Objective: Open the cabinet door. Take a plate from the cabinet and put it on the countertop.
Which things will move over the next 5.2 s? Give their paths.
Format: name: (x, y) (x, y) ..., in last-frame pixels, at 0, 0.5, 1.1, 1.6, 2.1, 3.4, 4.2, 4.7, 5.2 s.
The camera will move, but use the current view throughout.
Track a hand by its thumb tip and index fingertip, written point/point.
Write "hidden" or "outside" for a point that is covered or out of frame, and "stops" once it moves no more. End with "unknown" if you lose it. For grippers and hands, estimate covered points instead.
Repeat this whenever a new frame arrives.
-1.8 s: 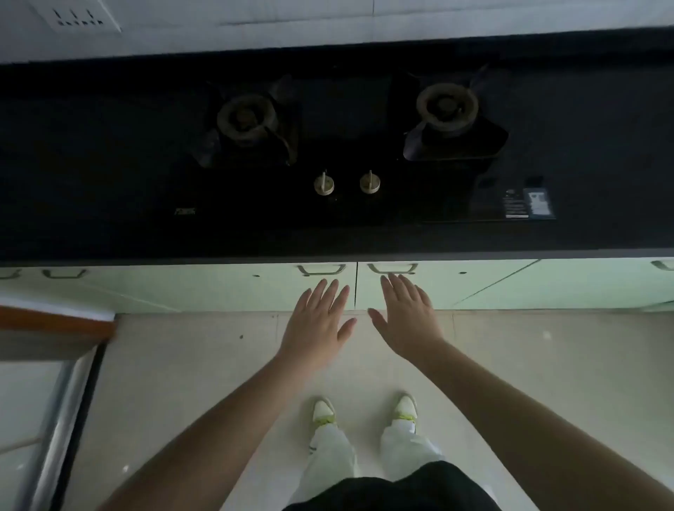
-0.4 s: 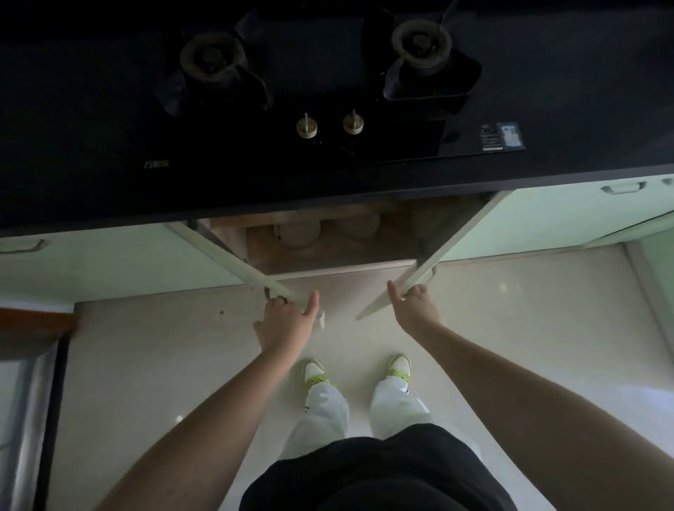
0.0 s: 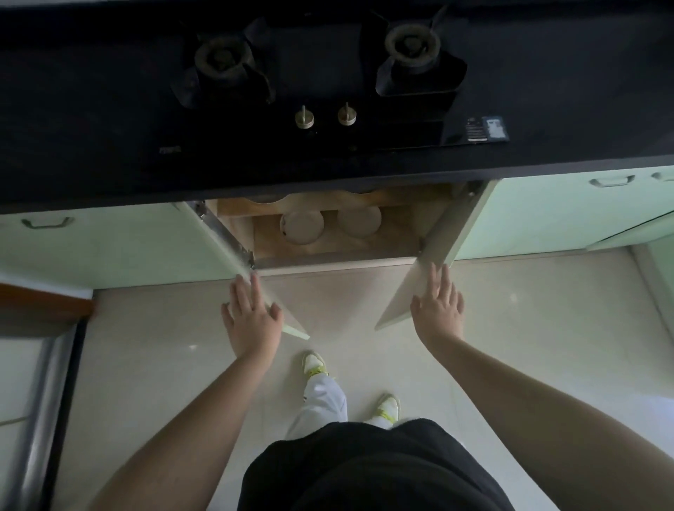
pale green cabinet door: (234, 266) (245, 280) (232, 298) (192, 304) (208, 287) stops
pale green cabinet door: (437, 256) (464, 269) (482, 268) stops
left hand: (273, 307)/(251, 279) (267, 347)/(267, 341) (227, 374)/(218, 365) (157, 390)/(149, 374) (212, 334)/(216, 299) (331, 214)/(321, 193) (333, 173)/(323, 164) (334, 174)/(333, 171) (332, 187)/(337, 187)
right hand: (418, 296)/(433, 266) (483, 336)/(486, 315) (465, 338)/(470, 318) (376, 329)/(383, 298) (322, 306)/(338, 264) (372, 213)/(380, 195) (387, 172)/(400, 164) (385, 175)/(381, 186) (391, 186)/(391, 185)

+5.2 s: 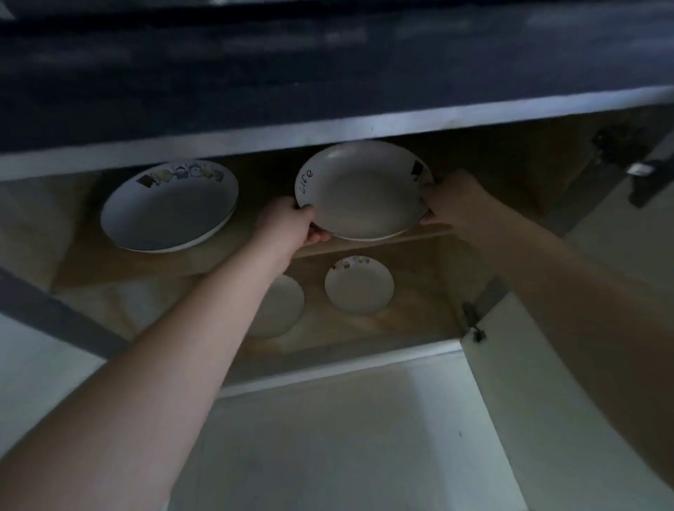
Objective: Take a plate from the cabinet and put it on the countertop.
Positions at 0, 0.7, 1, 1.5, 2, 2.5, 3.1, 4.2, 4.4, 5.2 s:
white plate with cartoon rim: (364, 191) (491, 413) hidden hidden hidden hidden hidden hidden outside outside
left hand: (306, 208)/(316, 207) (222, 506)/(276, 481) unknown
right hand: (426, 194)/(423, 197) outside/(617, 404) unknown

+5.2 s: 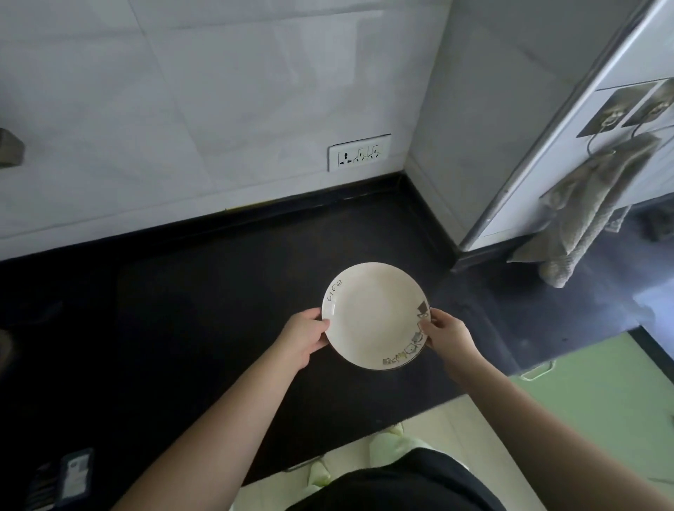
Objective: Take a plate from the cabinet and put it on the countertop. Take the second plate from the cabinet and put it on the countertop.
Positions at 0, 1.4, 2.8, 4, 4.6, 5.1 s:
white plate with cartoon rim: (375, 315) (407, 274) (426, 338) hidden hidden hidden
left hand: (327, 324)/(327, 311) (359, 291)/(346, 287) outside/(291, 443) unknown
right hand: (422, 321)/(414, 312) (437, 275)/(433, 275) (415, 452)/(404, 396) unknown

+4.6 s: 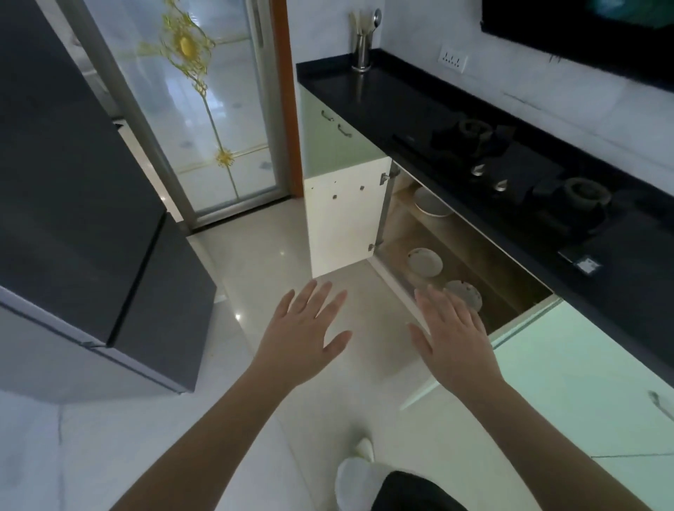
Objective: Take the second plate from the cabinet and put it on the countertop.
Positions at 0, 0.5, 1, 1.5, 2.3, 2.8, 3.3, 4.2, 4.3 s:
white plate with cartoon rim: (431, 202) (431, 202) (431, 202) (431, 202) (431, 202) (431, 202) (434, 203) (416, 211) (411, 215)
left hand: (349, 329)/(342, 290) (358, 232)/(357, 210) (350, 173)/(356, 165) (370, 159)/(378, 156) (400, 193)/(403, 188) (415, 204)/(416, 196) (418, 192)/(416, 190) (394, 204)/(397, 206) (389, 206)/(393, 207)
right hand: (409, 324)/(419, 294) (389, 234)/(398, 222) (371, 186)/(387, 178) (385, 169)/(406, 162) (412, 201)/(426, 196) (429, 213)/(441, 208) (450, 211)/(454, 220) (437, 219)/(438, 220) (433, 224)/(433, 224)

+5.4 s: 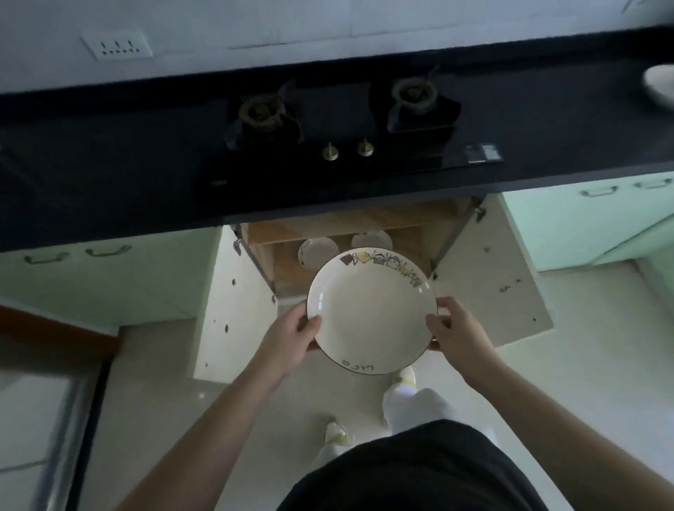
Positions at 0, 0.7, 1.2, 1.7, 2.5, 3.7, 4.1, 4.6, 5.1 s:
white plate with cartoon rim: (372, 311) outside outside outside outside (612, 89) (604, 95) (597, 96) (580, 100)
left hand: (318, 317)/(327, 306) (635, 350)/(661, 333) outside outside (662, 109)/(672, 103) (567, 101)/(555, 103) (564, 104)/(552, 105) (558, 102)/(548, 103) (542, 105)/(530, 105)
right hand: (429, 314)/(425, 304) outside outside outside outside (640, 91)/(631, 89) (634, 96)/(622, 95) (629, 97)/(619, 97) (615, 96)/(604, 95)

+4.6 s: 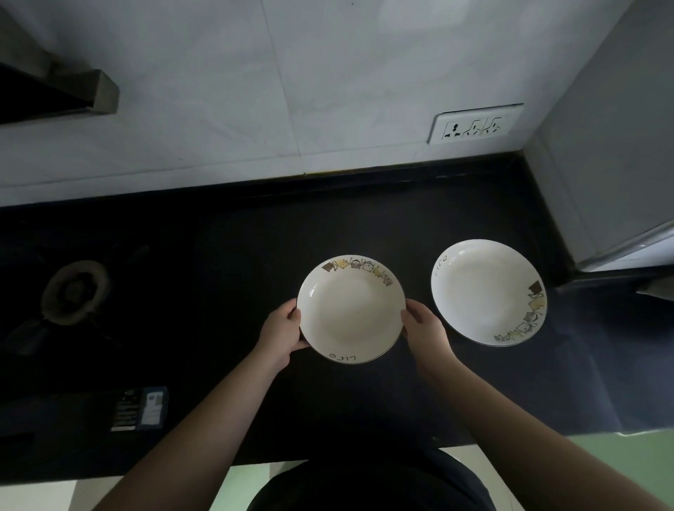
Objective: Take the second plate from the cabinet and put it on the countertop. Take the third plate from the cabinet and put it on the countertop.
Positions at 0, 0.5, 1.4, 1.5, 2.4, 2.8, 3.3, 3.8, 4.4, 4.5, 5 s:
white plate with cartoon rim: (351, 309) (326, 310) (313, 306) (313, 306) (305, 297) (305, 297) (305, 297) (305, 297) (305, 297) (305, 297) hidden
left hand: (297, 309)/(299, 295) (271, 314)/(271, 300) (260, 308)/(254, 301) (264, 320)/(257, 310) (262, 369)/(273, 358) (282, 443)/(280, 401) outside outside unknown
right hand: (399, 312)/(396, 300) (374, 314)/(371, 299) (356, 317)/(363, 302) (354, 322)/(361, 307) (358, 375)/(353, 366) (351, 447)/(359, 409) outside outside outside unknown

